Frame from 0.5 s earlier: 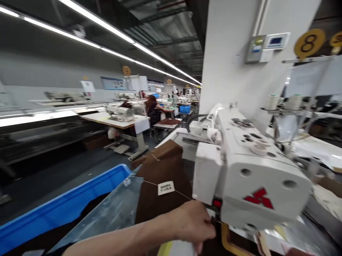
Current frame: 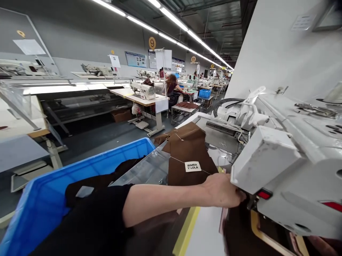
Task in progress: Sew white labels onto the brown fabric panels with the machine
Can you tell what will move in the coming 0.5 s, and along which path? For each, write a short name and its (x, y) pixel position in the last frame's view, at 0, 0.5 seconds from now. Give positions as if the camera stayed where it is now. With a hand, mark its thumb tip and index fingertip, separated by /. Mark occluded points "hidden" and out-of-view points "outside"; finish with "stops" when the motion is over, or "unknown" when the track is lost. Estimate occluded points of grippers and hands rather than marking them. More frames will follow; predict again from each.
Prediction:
brown fabric panel: (252, 241) (256, 253)

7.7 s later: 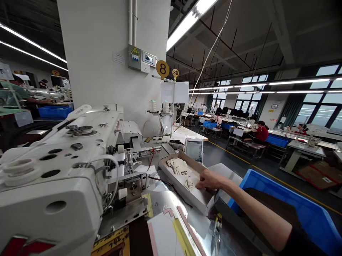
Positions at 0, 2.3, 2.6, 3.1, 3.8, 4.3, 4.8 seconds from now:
brown fabric panel: (139, 238) (139, 238) (139, 238) outside outside outside outside
right hand: (198, 186)/(200, 184) outside outside outside outside outside outside

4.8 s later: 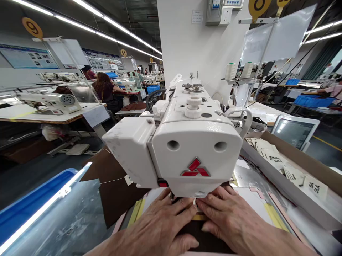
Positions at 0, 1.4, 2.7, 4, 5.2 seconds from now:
brown fabric panel: (198, 230) (194, 233) (186, 229) (187, 218) (189, 230)
white BIMBA Y LOLA label: (194, 203) hidden (197, 205) (196, 198) (188, 204)
left hand: (194, 241)/(202, 213) (193, 247)/(200, 212) (169, 245)/(181, 217) (162, 228)/(175, 216) (177, 234)/(190, 212)
right hand: (200, 229)/(195, 206) (204, 233)/(193, 207) (204, 231)/(196, 211) (207, 212)/(198, 199) (199, 247)/(194, 217)

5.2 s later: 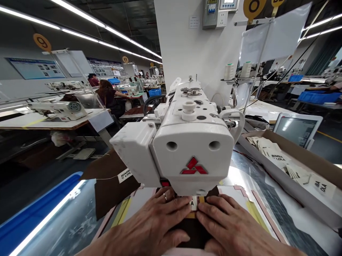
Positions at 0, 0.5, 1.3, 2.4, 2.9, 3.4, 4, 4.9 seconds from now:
brown fabric panel: (192, 228) (195, 227) (194, 226) (203, 226) (205, 226) (206, 222) (205, 212) (195, 228)
white BIMBA Y LOLA label: (191, 203) (193, 202) (193, 202) (188, 203) (189, 203) (191, 200) (196, 201) (203, 203)
left hand: (181, 232)/(193, 211) (187, 234)/(197, 209) (181, 228)/(195, 205) (187, 236)/(197, 209) (181, 236)/(196, 209) (183, 224)/(197, 202) (181, 215)/(193, 198) (171, 208)/(172, 187)
right hand: (202, 244)/(197, 215) (202, 235)/(195, 208) (202, 238)/(197, 209) (226, 231)/(218, 211) (224, 229)/(217, 212) (224, 224)/(216, 207) (225, 221)/(217, 205) outside/(220, 234)

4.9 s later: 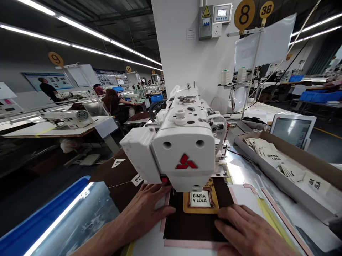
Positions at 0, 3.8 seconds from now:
brown fabric panel: (192, 222) (129, 183)
left hand: (171, 206)/(173, 187) outside/(194, 231)
right hand: (220, 247)/(216, 227) (211, 246)/(205, 228)

